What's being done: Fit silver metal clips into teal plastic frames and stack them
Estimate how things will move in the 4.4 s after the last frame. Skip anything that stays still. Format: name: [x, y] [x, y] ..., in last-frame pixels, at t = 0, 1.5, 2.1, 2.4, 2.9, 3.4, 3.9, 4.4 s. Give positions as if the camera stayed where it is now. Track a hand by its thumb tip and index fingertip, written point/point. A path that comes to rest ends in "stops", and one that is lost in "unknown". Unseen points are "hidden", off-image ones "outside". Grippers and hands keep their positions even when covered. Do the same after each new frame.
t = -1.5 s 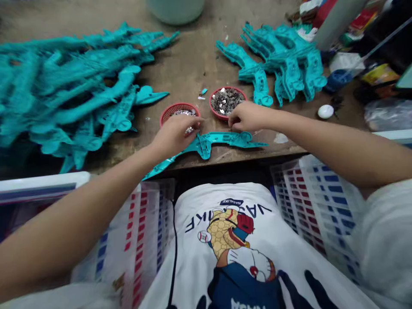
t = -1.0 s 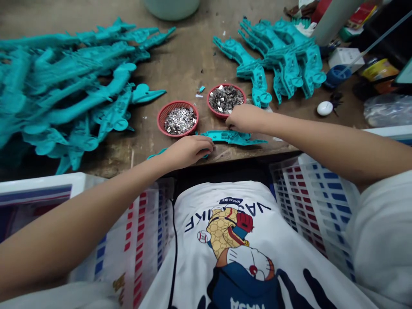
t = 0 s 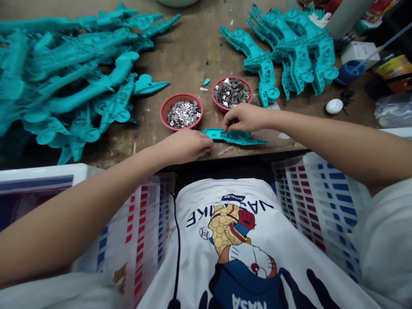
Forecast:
teal plastic frame: [208, 136] [208, 135] [207, 144] [207, 144] [209, 143] [208, 144] [209, 143] [211, 140]
thin metal tool: hidden hidden hidden hidden hidden hidden [251, 117] [230, 132]
left hand: [206, 149]/[207, 153] [206, 148]/[207, 152] [212, 129]/[214, 131] [215, 133]/[214, 135] [214, 154]/[222, 144] [215, 154]/[223, 145] [215, 153]/[224, 140] [215, 152]/[217, 130]
right hand: [228, 130]/[224, 132] [227, 130]/[224, 133] [214, 137]/[205, 132] [214, 138]/[213, 131] [225, 130]/[221, 134] [223, 135]/[220, 140] [248, 109]/[246, 110] [243, 136]/[243, 136]

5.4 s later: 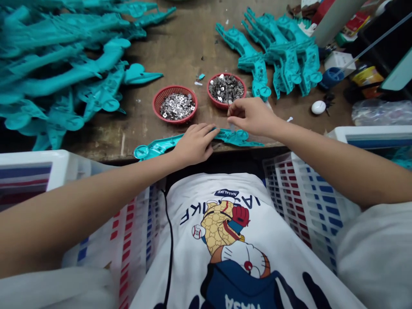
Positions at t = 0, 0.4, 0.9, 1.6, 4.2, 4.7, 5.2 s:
teal plastic frame: [203, 136] [204, 136] [212, 136] outside hidden hidden hidden
teal plastic frame: hidden hidden hidden hidden hidden outside [138, 92]
thin metal tool: [230, 108] [223, 113] [224, 115] [230, 118] stops
left hand: [209, 146]/[220, 131] [210, 145]/[219, 131] [210, 146]/[224, 134] [203, 119]/[218, 110] [66, 46]/[64, 44] outside [113, 20]/outside
right hand: [228, 119]/[225, 119] [222, 123]/[219, 121] [237, 122]/[234, 123] [258, 63]/[270, 11] unknown

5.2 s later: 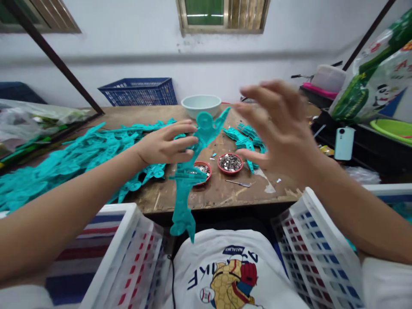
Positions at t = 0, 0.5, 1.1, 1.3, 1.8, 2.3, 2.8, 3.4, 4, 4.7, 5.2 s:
teal plastic frame: [188, 170] [223, 185] [216, 191] [216, 192] [213, 191] [213, 191] [213, 191] [216, 189] [212, 193] stops
thin metal tool: [239, 183] [239, 183] [239, 183] [239, 183] [239, 183] [239, 183] [239, 183] [239, 183] [236, 182] [233, 180] [229, 184]
left hand: [191, 151]/[193, 144] [207, 194]/[221, 192] [206, 213]/[218, 200] [211, 195]/[212, 194] [204, 180]/[204, 182] [205, 175]/[204, 176] [217, 173]/[215, 175] [226, 190]/[227, 181] [223, 206]/[226, 191] [222, 206]/[225, 192] [219, 208]/[222, 190]
right hand: [233, 146]/[217, 114] [249, 191]/[255, 183] [231, 165]/[229, 164] [229, 166]/[228, 167] [230, 173]/[226, 174] [235, 187]/[233, 188] [235, 187]/[234, 187] [227, 178]/[225, 180] [229, 185]/[227, 188] [232, 179]/[230, 180] [237, 186]/[235, 186]

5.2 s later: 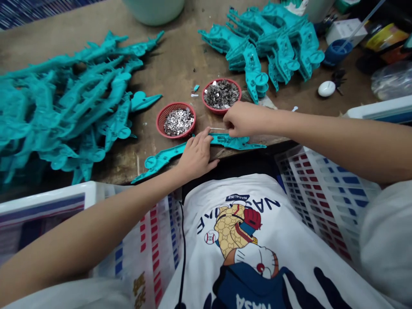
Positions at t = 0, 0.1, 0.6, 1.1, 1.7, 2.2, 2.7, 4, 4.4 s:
teal plastic frame: [203, 142] [203, 143] [202, 144] [201, 144] [201, 144] [202, 142] [207, 147] [217, 139] [217, 139]
thin metal tool: [220, 130] [220, 129] [220, 123] [220, 116] [218, 117] [218, 111] [230, 116] stops
left hand: [214, 160]/[213, 139] [214, 160]/[213, 136] [214, 162]/[218, 133] [214, 161]/[218, 136] [214, 161]/[218, 136] [214, 160]/[219, 136] [216, 157]/[220, 139] [27, 78]/[21, 81] [126, 97]/[109, 83]
right hand: [232, 130]/[230, 131] [231, 135]/[229, 136] [228, 139]/[226, 139] [220, 121]/[217, 120] [219, 126]/[215, 126] [220, 123]/[214, 122] [227, 155]/[213, 132] [237, 125]/[235, 116] [196, 98]/[187, 72]

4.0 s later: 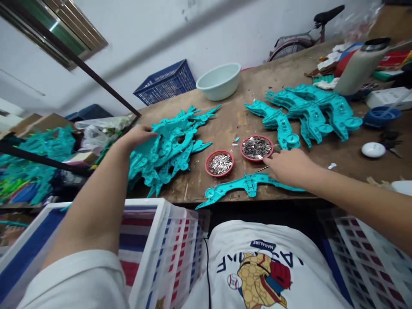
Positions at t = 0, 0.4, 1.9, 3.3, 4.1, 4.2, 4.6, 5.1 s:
teal plastic frame: hidden [198, 135] [246, 182] stops
left hand: [159, 136]/[156, 137] [203, 156]/[197, 149] [222, 191]/[222, 185] [225, 164]/[232, 163] [230, 160]/[227, 159] [229, 160]/[227, 159] [233, 161]/[233, 157] [249, 178]/[248, 176]
right hand: [269, 173]/[269, 166] [240, 159]/[236, 141] [253, 146]/[252, 144] [266, 146]/[260, 145] [264, 155]/[259, 157] [263, 153]/[259, 156] [259, 149]/[256, 151] [253, 164]/[256, 163]

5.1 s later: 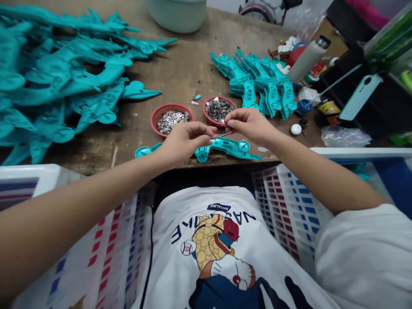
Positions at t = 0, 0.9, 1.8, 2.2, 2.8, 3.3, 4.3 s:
left hand: [218, 140]/[214, 139] [214, 149]/[218, 154] [214, 149]/[218, 152] [215, 149]/[218, 152] [213, 149]/[218, 152] stops
right hand: [221, 126]/[224, 125] [229, 142]/[234, 136] [227, 145]/[228, 143] [226, 147]/[227, 143] [219, 127]/[219, 123] [220, 113]/[217, 113] [223, 112]/[224, 106]

